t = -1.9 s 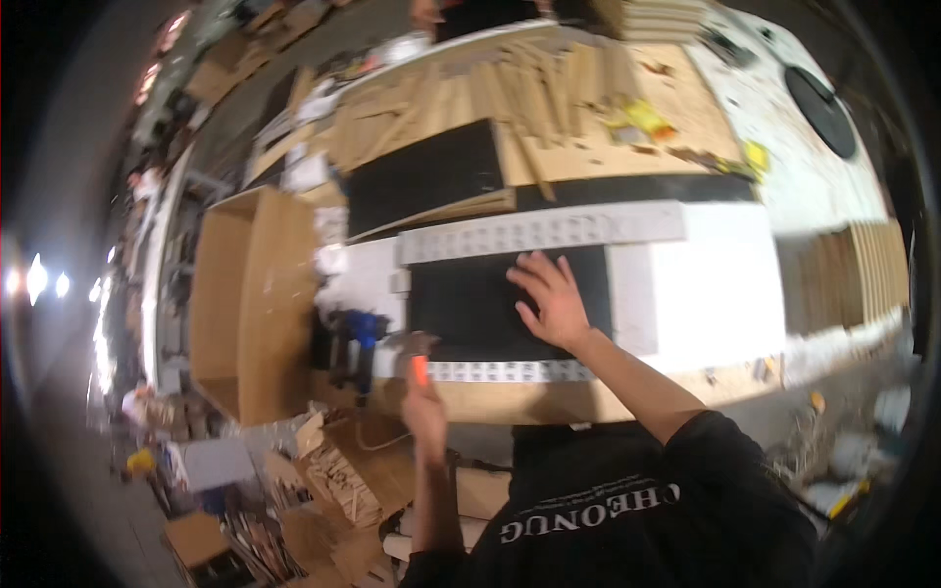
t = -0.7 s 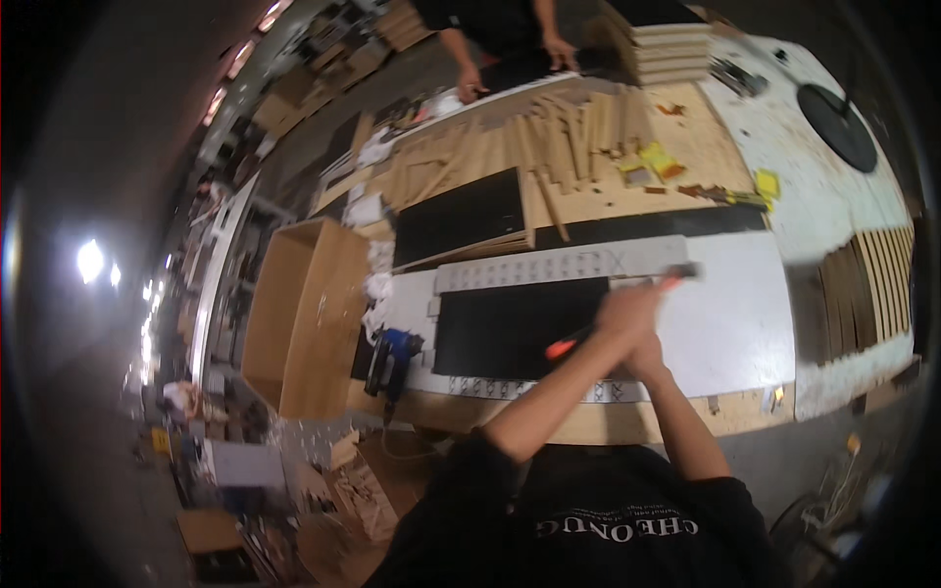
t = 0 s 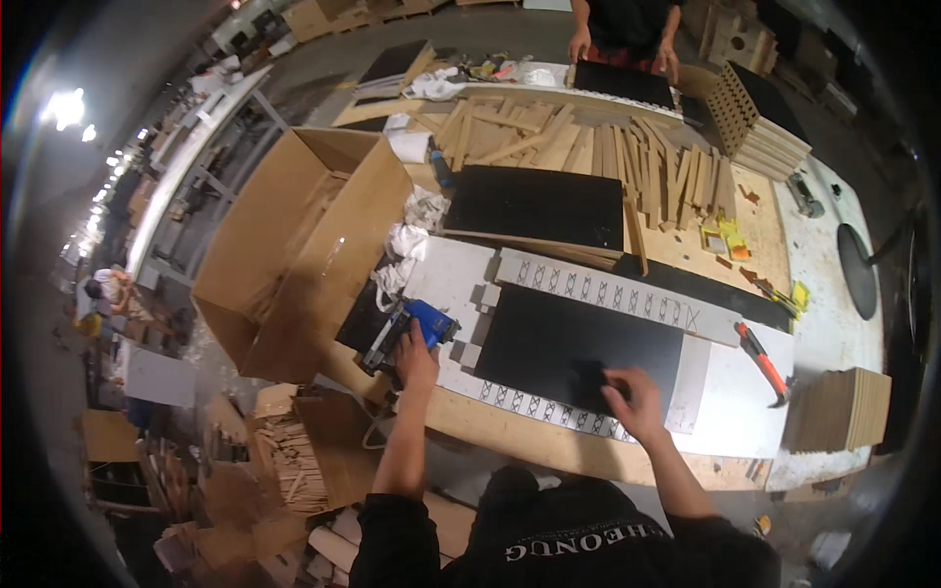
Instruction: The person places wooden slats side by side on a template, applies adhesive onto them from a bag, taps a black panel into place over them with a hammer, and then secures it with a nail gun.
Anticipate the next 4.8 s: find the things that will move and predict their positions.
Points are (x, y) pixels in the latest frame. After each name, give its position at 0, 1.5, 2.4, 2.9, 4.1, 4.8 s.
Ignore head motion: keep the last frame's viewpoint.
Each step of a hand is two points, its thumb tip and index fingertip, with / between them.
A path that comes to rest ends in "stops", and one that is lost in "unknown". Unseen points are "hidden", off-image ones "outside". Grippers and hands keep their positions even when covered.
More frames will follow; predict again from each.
blue pneumatic nail gun: (419, 325) (516, 363) (449, 305) (447, 299) (469, 292) (490, 293)
left hand: (434, 353)/(412, 322) (361, 371)/(387, 343) (442, 323)/(435, 307) (455, 317)/(439, 302) (470, 306)/(465, 290) (498, 312)/(478, 299)
right hand: (610, 392)/(612, 376) (523, 396)/(516, 407) (577, 379)/(574, 341) unknown

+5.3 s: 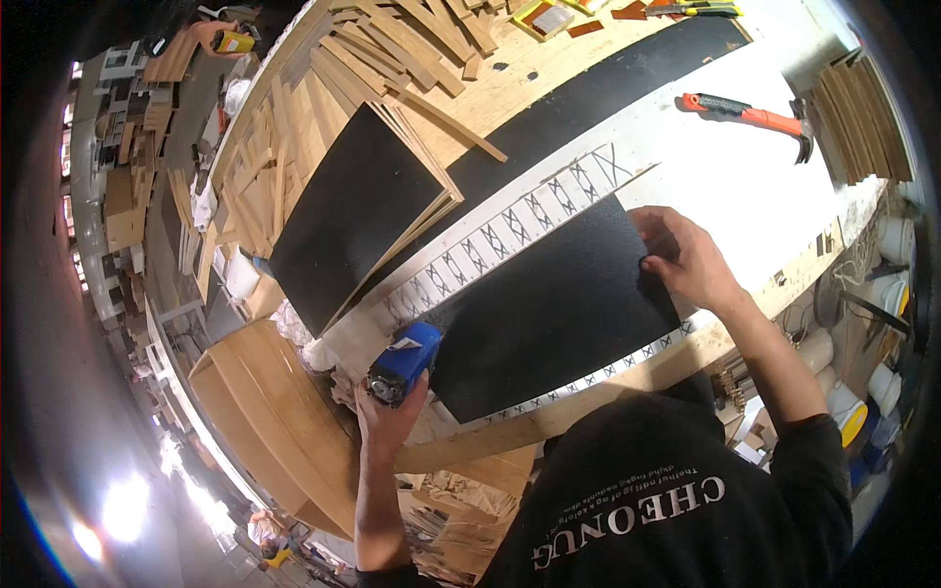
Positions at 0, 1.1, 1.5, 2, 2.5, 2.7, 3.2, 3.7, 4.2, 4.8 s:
blue pneumatic nail gun: (403, 362) (415, 344) (422, 335) (440, 323) (451, 313) (453, 314) (474, 295) (494, 278) (517, 259) (552, 236)
left hand: (424, 376)/(405, 368) (439, 362)/(406, 354) (444, 352)/(410, 346) (462, 342)/(423, 331) (479, 334)/(425, 325) (483, 334)/(429, 324) (503, 318)/(455, 308) (524, 302)/(479, 287) (545, 283)/(514, 275) (576, 262)/(554, 252)
right hand: (658, 261)/(644, 217) (647, 267)/(639, 218) (646, 268)/(639, 218) (644, 265)/(637, 215) (642, 266)/(636, 221) stops

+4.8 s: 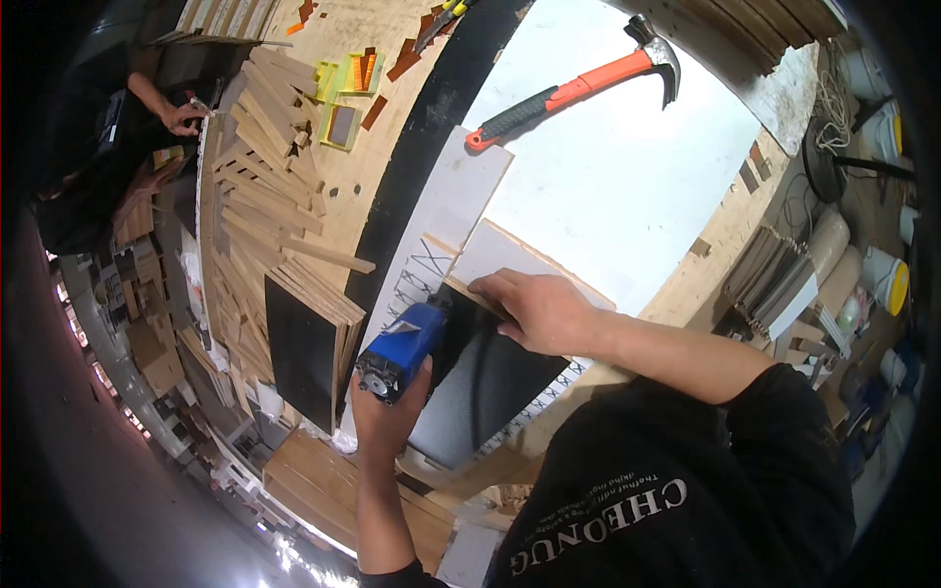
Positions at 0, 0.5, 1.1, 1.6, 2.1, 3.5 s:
blue pneumatic nail gun: (403, 347) (375, 491) (437, 533) (416, 494) (417, 493) (424, 482)
left hand: (427, 361)/(415, 353) (400, 492)/(391, 486) (449, 537)/(436, 529) (425, 495)/(423, 490) (429, 495)/(422, 491) (440, 488)/(430, 483)
right hand: (507, 325)/(484, 289) (500, 344)/(479, 317) (453, 448)/(441, 447) (539, 354)/(571, 318) (544, 340)/(560, 301) (530, 338)/(546, 298)

